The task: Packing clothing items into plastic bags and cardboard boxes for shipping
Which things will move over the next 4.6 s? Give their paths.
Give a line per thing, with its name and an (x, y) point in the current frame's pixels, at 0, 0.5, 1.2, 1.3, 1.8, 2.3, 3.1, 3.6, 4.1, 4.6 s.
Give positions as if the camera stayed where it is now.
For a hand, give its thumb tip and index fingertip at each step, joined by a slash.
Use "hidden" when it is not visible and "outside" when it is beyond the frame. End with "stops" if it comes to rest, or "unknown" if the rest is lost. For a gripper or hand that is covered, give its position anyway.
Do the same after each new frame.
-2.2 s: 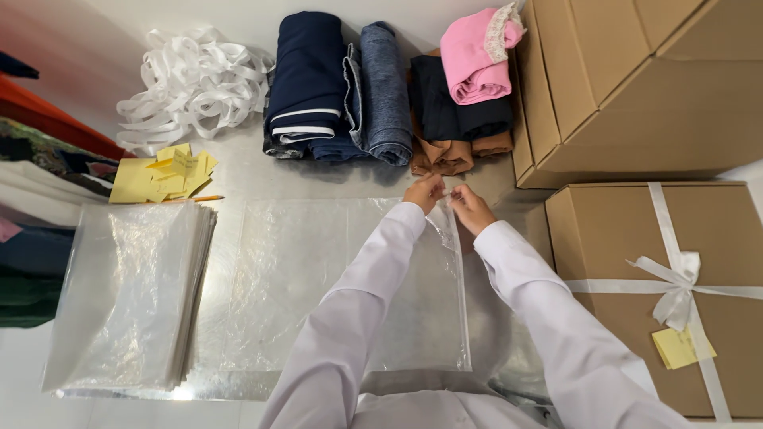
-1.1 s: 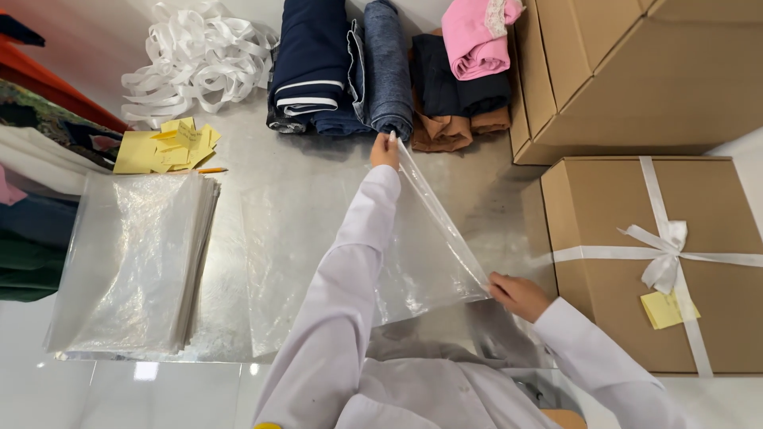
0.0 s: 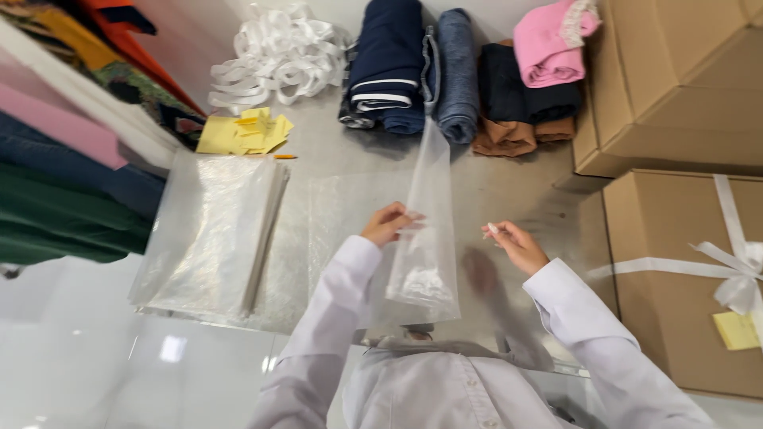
clear plastic zip bag: (399, 238) (372, 239) (385, 244) (383, 243) (380, 242) (380, 246) (377, 240) (387, 246) (382, 245) (252, 201)
left hand: (416, 218)/(414, 218) (327, 241)/(322, 240) (336, 255)/(337, 256) (333, 254)/(331, 255) (348, 226)/(336, 209) (347, 230)/(335, 212) (348, 226)/(334, 207) (335, 230)/(323, 223) (336, 238)/(332, 235) (191, 197)/(188, 193)
right hand: (493, 230)/(485, 229) (395, 251)/(390, 230) (413, 248)/(414, 223) (410, 249)/(411, 222) (410, 249)/(410, 223) (368, 204)/(366, 181) (402, 268)/(407, 238) (434, 236)/(445, 220) (423, 234)/(426, 231) (301, 202)/(307, 198)

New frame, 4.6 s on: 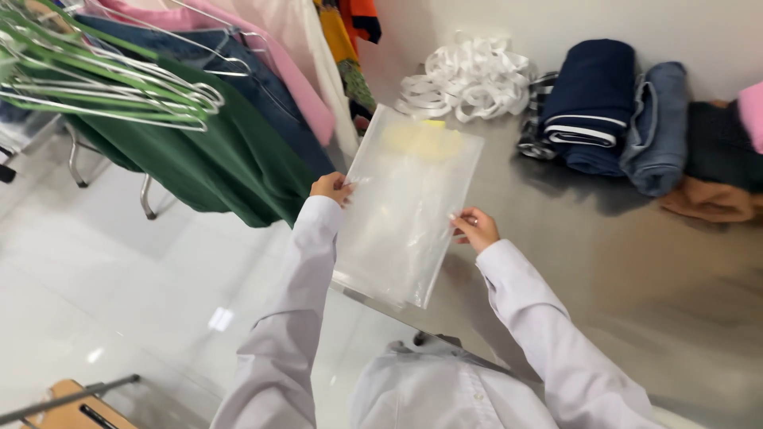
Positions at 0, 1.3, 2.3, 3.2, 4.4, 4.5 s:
clear plastic zip bag: (405, 205) (391, 215) (390, 216) (393, 227) (368, 209) (368, 209)
left hand: (353, 189)/(351, 185) (380, 187)/(374, 167) (375, 193)/(376, 176) (395, 179)/(395, 160) (406, 170)/(412, 166) (430, 179)/(434, 178)
right hand: (452, 217)/(456, 215) (409, 187)/(422, 168) (383, 245)/(398, 221) (415, 196)/(429, 176) (560, 242)/(559, 229) (631, 275)/(630, 263)

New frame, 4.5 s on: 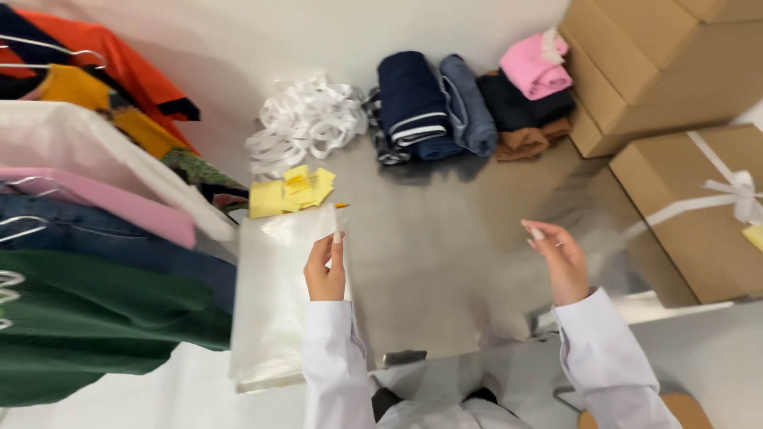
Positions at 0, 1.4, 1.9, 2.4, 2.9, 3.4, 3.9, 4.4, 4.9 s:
brown cardboard box: (703, 209) (725, 201) (691, 212) (658, 236) (648, 257) (507, 244) (488, 248) stops
white ribbon: (739, 194) (723, 190) (692, 196) (675, 219) (679, 238) (507, 234) (494, 242) stops
yellow sticky note: (755, 236) (755, 236) (755, 236) (755, 236) (755, 236) (755, 236) (522, 241) (519, 248) (477, 273)
left hand: (339, 237)/(343, 232) (517, 243)/(522, 244) (516, 241)/(520, 244) (538, 191)/(513, 218) (529, 229)/(517, 233) (427, 294)/(415, 292) (420, 281)/(396, 290) (390, 280)/(382, 282) (393, 287)/(386, 276)
right hand: (535, 236)/(529, 226) (669, 177)/(660, 184) (651, 198)/(633, 192) (633, 237)/(619, 234) (652, 269)/(634, 265) (511, 272)/(501, 274) (537, 259)/(545, 245) (524, 255)/(532, 252) (478, 278)/(480, 270)

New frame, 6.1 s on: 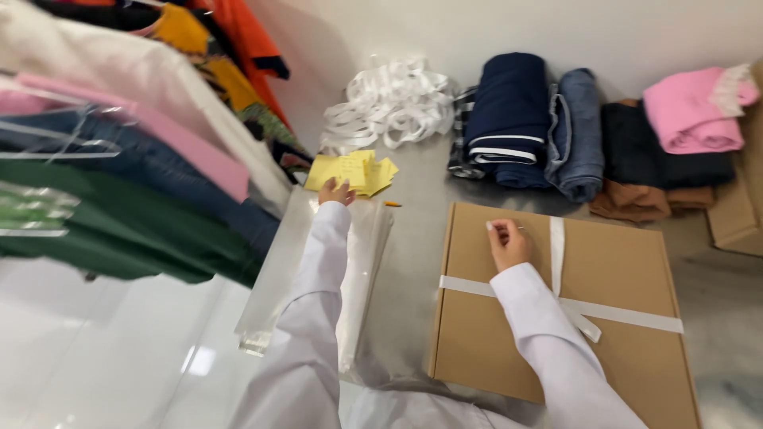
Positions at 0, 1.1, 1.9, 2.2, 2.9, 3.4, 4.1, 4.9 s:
white ribbon: (563, 304) (550, 303) (547, 304) (555, 308) (549, 303) (599, 306) (580, 328) (544, 300)
left hand: (349, 177)/(332, 175) (517, 275)/(515, 271) (529, 302)/(527, 307) (481, 288)/(483, 294) (537, 319)/(522, 291) (513, 310)/(517, 297) (490, 292)/(498, 293) (439, 266)/(436, 249)
right hand: (488, 225)/(493, 224) (570, 308)/(571, 298) (563, 300)/(574, 301) (613, 292)/(621, 292) (544, 300)/(557, 269) (680, 266)/(665, 256) (626, 326)/(623, 310) (627, 303)/(630, 310)

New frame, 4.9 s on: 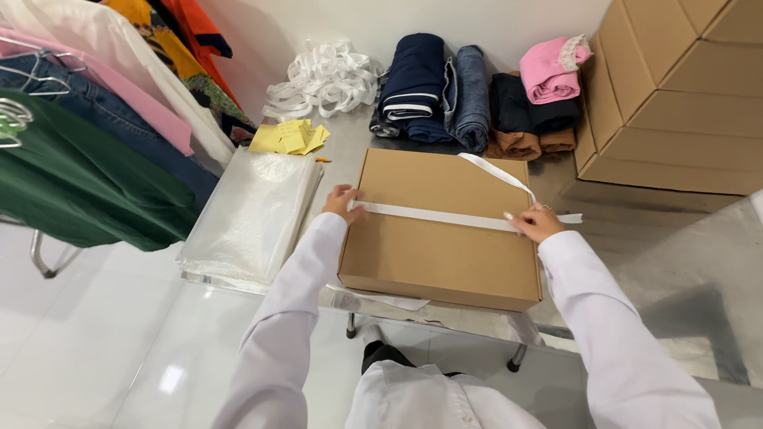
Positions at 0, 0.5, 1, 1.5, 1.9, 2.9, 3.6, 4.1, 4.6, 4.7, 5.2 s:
brown cardboard box: (442, 224) (442, 224) (442, 224) (442, 224) (455, 222) (452, 212) (452, 217) (440, 212) (447, 204) (446, 204) (440, 205)
white ribbon: (439, 217) (450, 203) (455, 222) (449, 322) (449, 333) (488, 333) (525, 327) (514, 322) (529, 316) (539, 318) (622, 245)
left hand: (366, 209)/(362, 195) (384, 191)/(372, 200) (354, 192)/(340, 209) (354, 290)/(350, 278) (360, 288)/(361, 284) (453, 299)/(425, 292) (522, 319)/(524, 316) (492, 296)/(499, 302) (468, 242)/(446, 270) (468, 246)/(441, 273) (461, 251)/(440, 273)
right hand: (509, 220)/(515, 229) (531, 201)/(531, 203) (572, 228)/(572, 229) (546, 316)/(550, 303) (532, 306)/(542, 301) (526, 293)/(530, 285) (517, 308)/(535, 289) (509, 303)/(518, 313) (535, 296)/(540, 300) (559, 295)/(559, 297) (606, 271)/(622, 256)

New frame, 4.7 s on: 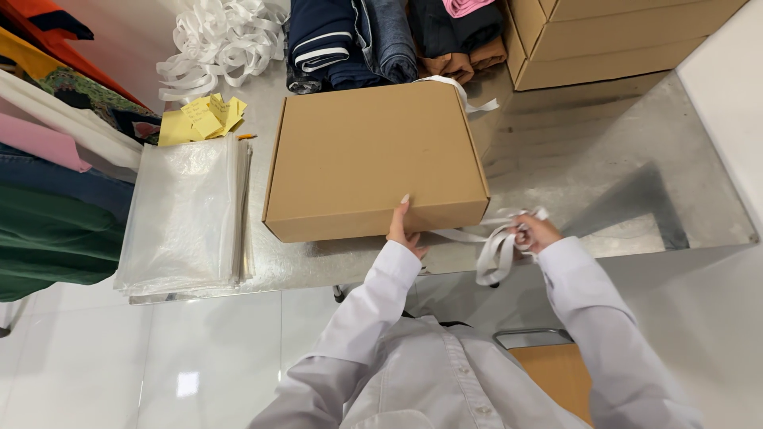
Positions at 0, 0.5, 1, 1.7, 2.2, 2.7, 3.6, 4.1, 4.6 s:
white ribbon: (498, 244) (561, 154) (540, 162) (548, 141) (539, 137) (537, 163) (531, 158) (551, 162) (545, 168)
left hand: (407, 198)/(392, 230) (402, 205)/(392, 230) (390, 213)/(407, 248) (375, 161)/(370, 156) (376, 167)/(376, 166) (370, 166)/(373, 167) (371, 169)/(372, 165) (376, 170)/(375, 168) (378, 171)/(378, 171)
right hand: (512, 218)/(512, 220) (550, 185)/(562, 166) (510, 203)/(506, 188) (451, 103)/(449, 94) (463, 85)/(460, 76) (609, 123)/(617, 116) (554, 160)/(553, 167) (584, 140)/(588, 127) (559, 187)/(562, 171)

